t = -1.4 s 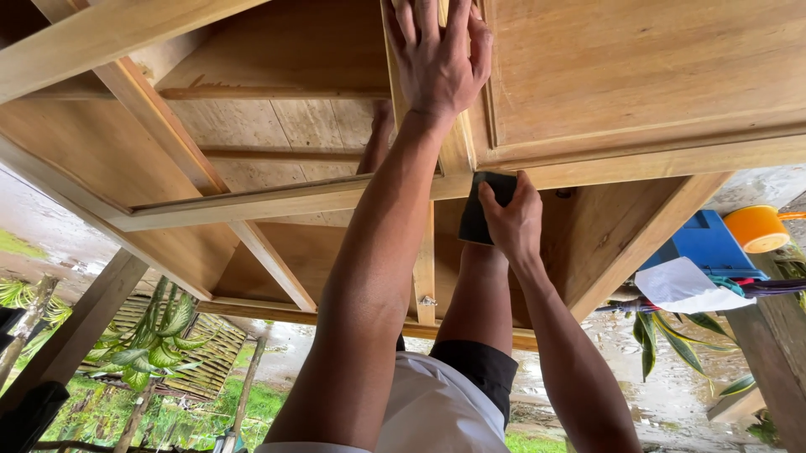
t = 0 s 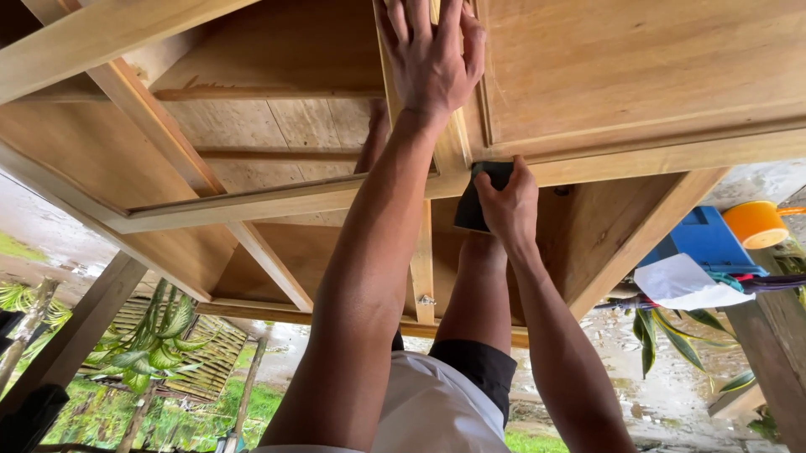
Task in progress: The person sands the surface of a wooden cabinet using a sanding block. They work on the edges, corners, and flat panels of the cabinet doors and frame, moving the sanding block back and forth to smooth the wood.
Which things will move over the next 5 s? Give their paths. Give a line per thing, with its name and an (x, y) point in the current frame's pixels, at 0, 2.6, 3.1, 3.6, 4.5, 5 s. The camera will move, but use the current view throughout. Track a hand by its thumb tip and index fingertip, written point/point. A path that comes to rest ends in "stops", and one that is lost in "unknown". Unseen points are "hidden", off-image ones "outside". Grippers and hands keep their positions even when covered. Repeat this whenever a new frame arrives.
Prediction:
dark sanding block: (482, 195) (525, 172) (501, 165) (482, 167) (486, 170) (511, 165)
right hand: (485, 177)/(503, 187) (529, 160)/(524, 160) (505, 155)/(515, 163) (482, 162)/(494, 163) (498, 157)/(494, 163) (530, 159)/(519, 169)

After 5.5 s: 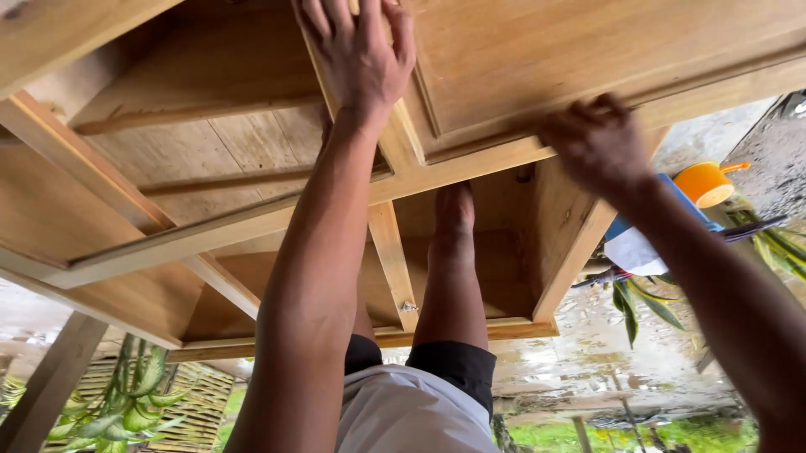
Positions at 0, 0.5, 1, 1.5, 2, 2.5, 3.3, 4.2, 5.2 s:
dark sanding block: (548, 136) (624, 118) (758, 76) (795, 75) (698, 91) (799, 28) (604, 40) (676, 28) outside
left hand: (383, 1)/outside outside (653, 8)/outside outside outside outside outside outside outside
right hand: (570, 132)/(546, 141) (616, 110)/(604, 117) (704, 98)/(690, 90) (735, 95)/(715, 80) (689, 113)/(678, 104) (742, 41)/(762, 30) (585, 80)/(570, 42) (611, 114)/(581, 71) (619, 22)/outside

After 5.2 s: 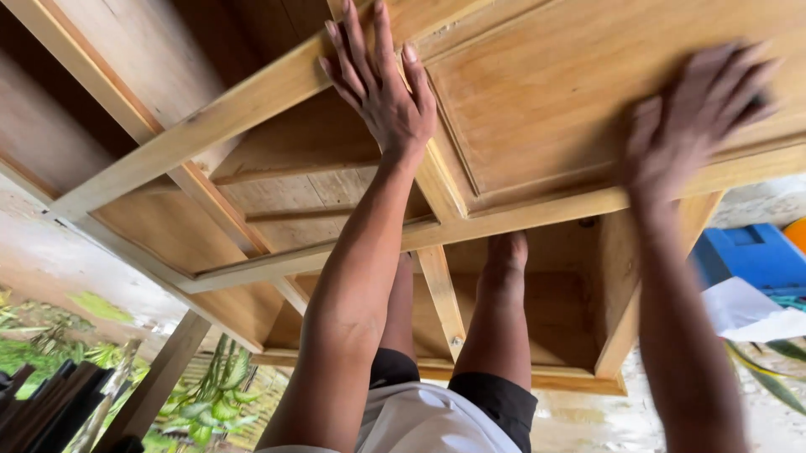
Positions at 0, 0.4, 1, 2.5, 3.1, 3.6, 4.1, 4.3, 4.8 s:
dark sanding block: (724, 86) (739, 54) (510, 109) (582, 44) outside (782, 27) (661, 124) (576, 137) (622, 123)
left hand: (404, 53)/(376, 12) (401, 58)/(380, 20) (397, 55)/(379, 8) (406, 45)/outside (412, 49)/(391, 1) (410, 55)/(389, 8) stops
right hand: (612, 120)/(668, 70) (621, 101)/(650, 57) (529, 115)/(545, 72) (535, 80)/(539, 31) outside (687, 53)/(729, 20) (613, 114)/(650, 79) (539, 153)/(562, 107) (552, 158)/(569, 113)

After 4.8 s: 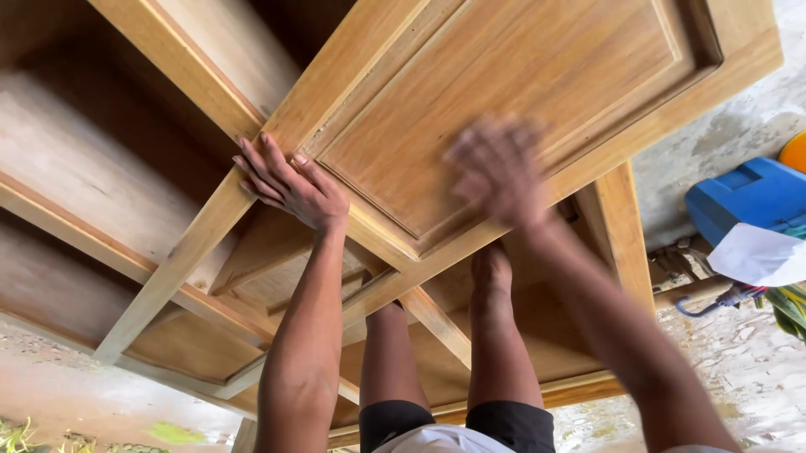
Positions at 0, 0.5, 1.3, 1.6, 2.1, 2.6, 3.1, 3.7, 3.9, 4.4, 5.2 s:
dark sanding block: (495, 145) (499, 76) (380, 129) (454, 51) outside outside (425, 68) (389, 78) (389, 87) (378, 92) (336, 134)
left hand: (297, 156)/(265, 135) (294, 155)/(262, 135) (288, 162)/(257, 137) (293, 164)/(257, 138) (285, 167)/(253, 141) (278, 164)/(252, 140) (277, 160)/(250, 135) (273, 161)/(242, 138) (274, 161)/(243, 138) (281, 162)/(251, 141) (286, 157)/(255, 141)
right hand: (453, 191)/(448, 152) (444, 150)/(434, 98) (373, 163)/(357, 117) (416, 81)/(424, 25) outside outside (456, 68)/(417, 54) (391, 91)/(360, 89) (389, 98)/(360, 94) (371, 104)/(352, 101) (328, 138)/(314, 134)

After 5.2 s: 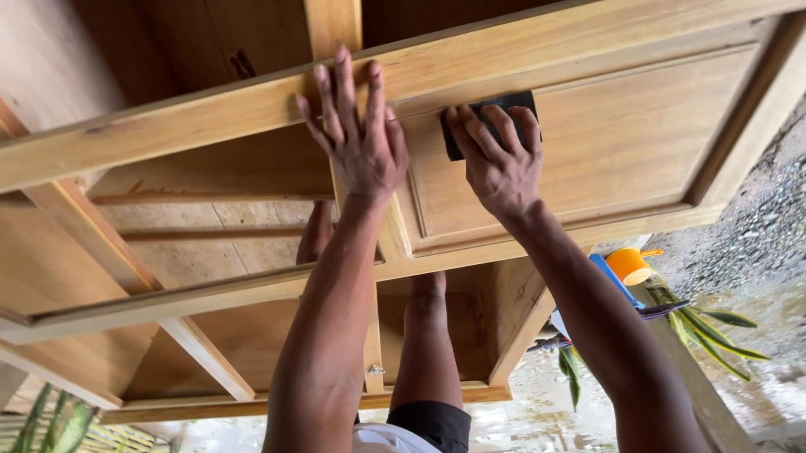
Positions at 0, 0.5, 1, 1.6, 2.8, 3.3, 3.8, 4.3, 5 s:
dark sanding block: (491, 123) (708, 75) (762, 69) (779, 73) (569, 115) (425, 146) (535, 127) outside (459, 320)
left hand: (380, 103)/(371, 69) (384, 106)/(372, 61) (388, 106)/(380, 60) (387, 105)/(379, 61) (386, 109)/(371, 64) (309, 165)/(303, 126) (333, 188)/(328, 164) (532, 164)/(533, 118) (458, 309)/(463, 280)
right hand: (480, 123)/(459, 107) (684, 69)/(669, 56) (724, 59)/(722, 44) (772, 54)/(755, 44) (546, 105)/(527, 97) (401, 133)/(389, 133) (517, 117)/(495, 111) (799, 202)/(788, 207) (453, 314)/(455, 307)

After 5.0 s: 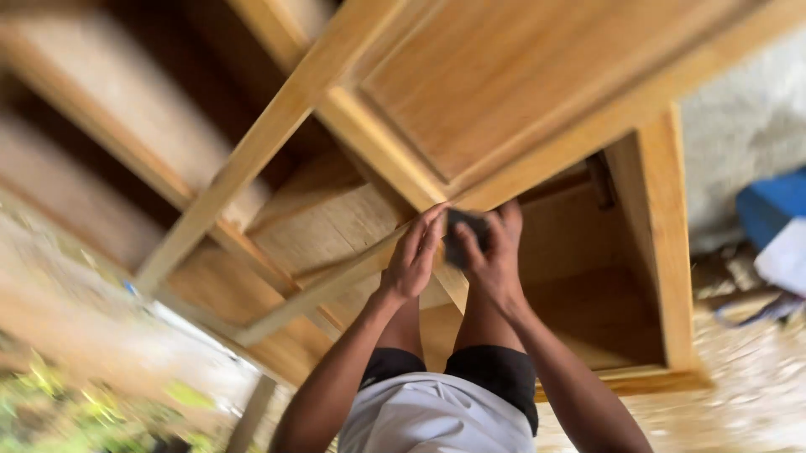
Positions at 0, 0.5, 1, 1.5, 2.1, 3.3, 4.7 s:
dark sanding block: (465, 237) (437, 167) (419, 152) (419, 141) (377, 98) (400, 130) (473, 204)
left hand: (431, 216)/(443, 193) (301, 155)/(293, 144) (348, 144)/(329, 134) (350, 142)/(328, 133) (350, 143)/(333, 129) (348, 141)/(328, 130) (401, 180)/(368, 168)
right hand: (451, 230)/(461, 226) (427, 165)/(445, 170) (408, 141)/(426, 150) (408, 128)/(425, 131) (369, 97)/(385, 103) (388, 120)/(401, 129) (466, 195)/(474, 190)

